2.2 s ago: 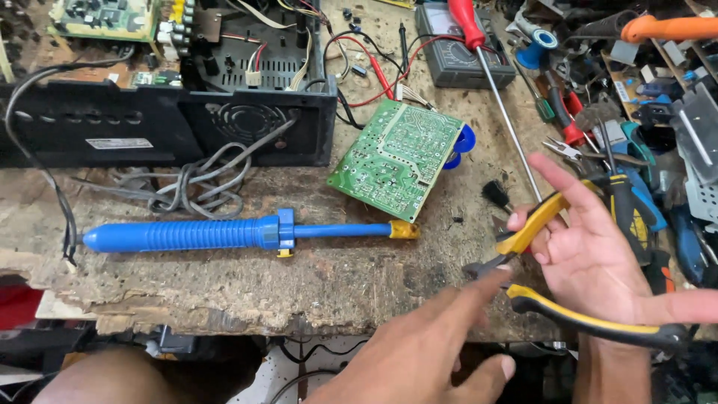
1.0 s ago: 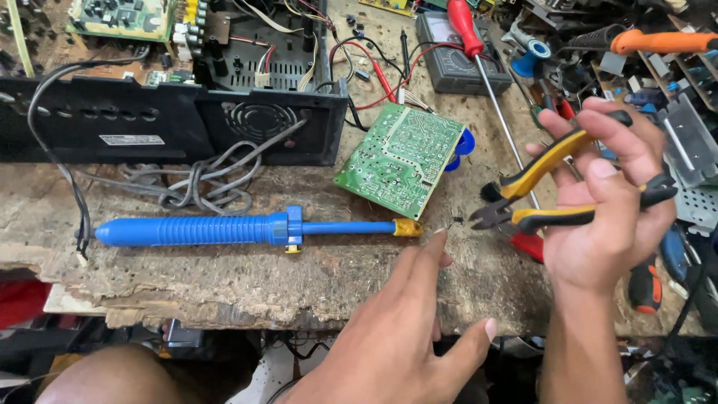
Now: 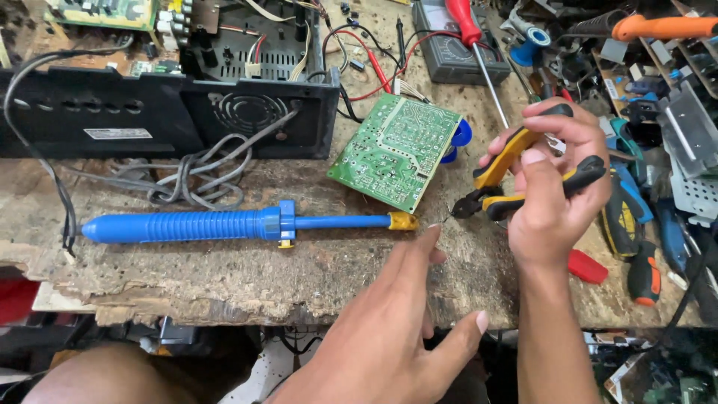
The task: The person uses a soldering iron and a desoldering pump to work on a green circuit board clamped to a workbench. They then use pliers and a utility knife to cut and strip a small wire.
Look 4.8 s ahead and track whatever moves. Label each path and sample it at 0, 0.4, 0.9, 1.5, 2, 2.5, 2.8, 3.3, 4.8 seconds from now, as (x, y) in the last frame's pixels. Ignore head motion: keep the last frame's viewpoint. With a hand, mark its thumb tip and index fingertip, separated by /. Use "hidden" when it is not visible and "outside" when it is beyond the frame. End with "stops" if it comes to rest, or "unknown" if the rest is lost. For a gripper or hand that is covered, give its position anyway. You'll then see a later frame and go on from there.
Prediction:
yellow and black cutting pliers: (518, 182) (540, 232) (531, 230) (499, 194) (495, 183) (494, 180) (492, 176) (493, 177) (491, 184)
red utility knife: (577, 263) (577, 263) (577, 263) (541, 241) (512, 281) (503, 277) (503, 269) (505, 266) (507, 273)
small black component with wire leads: (448, 217) (461, 244) hidden hidden hidden hidden hidden hidden hidden
left hand: (480, 323)/(439, 229) (476, 319)/(450, 252) (503, 281)/(518, 182) (503, 257)/(521, 154) (499, 247)/(512, 147) (487, 245)/(515, 139) (486, 244)/(516, 138) (487, 243)/(516, 141) (486, 252)/(518, 143)
right hand: (532, 147)/(530, 130) (554, 220)/(613, 172) (564, 279)/(539, 170) (546, 261)/(550, 225) (515, 299)/(505, 254) (506, 295)/(494, 251) (508, 286)/(501, 247) (511, 285)/(505, 242) (512, 288)/(506, 249)

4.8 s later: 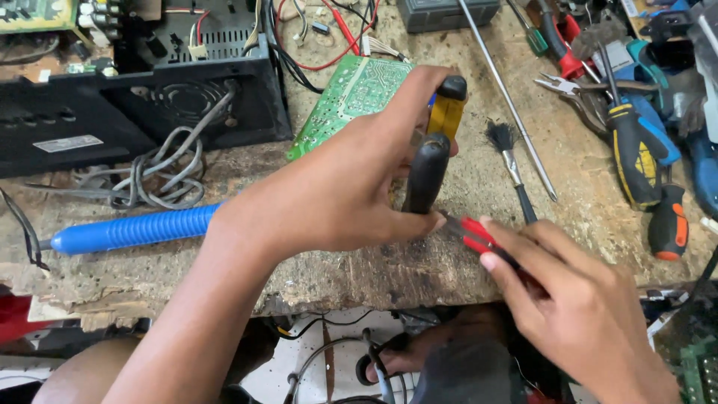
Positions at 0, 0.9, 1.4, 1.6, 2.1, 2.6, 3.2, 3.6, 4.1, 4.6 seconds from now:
yellow and black cutting pliers: (436, 148) (439, 148) (439, 146) (439, 146) (443, 148) (499, 168) (456, 146) (459, 152) (460, 158) (459, 125)
red utility knife: (488, 244) (487, 248) (490, 237) (489, 236) (505, 236) (543, 279) (497, 274) (490, 272) (483, 280) (492, 239)
left hand: (440, 228)/(463, 94) (448, 229)/(466, 91) (441, 227)/(467, 90) (442, 227)/(468, 91) (453, 233)/(465, 100) (547, 241)/(470, 134) (500, 144)/(484, 108) (483, 144)/(462, 167) (483, 150)/(460, 179) (486, 120)/(465, 144)
right hand: (490, 261)/(482, 217) (487, 264)/(478, 224) (492, 256)/(486, 212) (491, 254)/(484, 215) (503, 247)/(501, 216) (531, 282)/(531, 246) (496, 284)/(487, 247) (489, 282)/(482, 244) (483, 291)/(472, 258) (490, 253)/(482, 217)

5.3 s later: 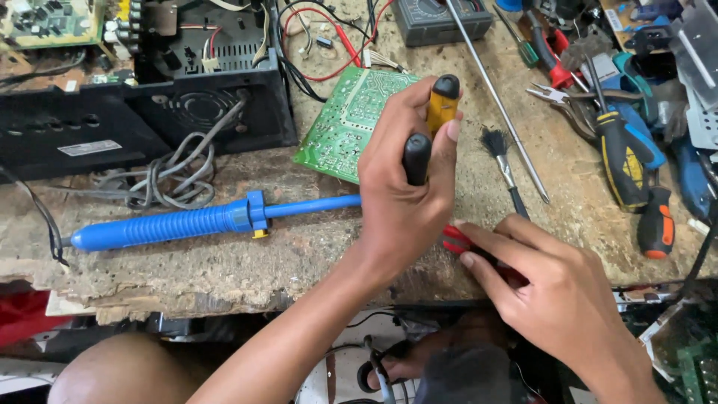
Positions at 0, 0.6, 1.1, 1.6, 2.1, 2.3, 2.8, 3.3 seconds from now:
left hand: (452, 125)/(449, 132) (453, 124)/(443, 144) (449, 125)/(447, 132) (451, 122)/(440, 144) (452, 123)/(440, 139) (451, 121)/(438, 140) (451, 123)/(436, 139) (451, 122)/(439, 131)
right hand: (468, 257)/(453, 227) (471, 248)/(455, 223) (468, 250)/(452, 222) (473, 242)/(464, 218) (464, 253)/(451, 228) (472, 248)/(454, 223) (475, 243)/(465, 220) (475, 241)/(460, 220)

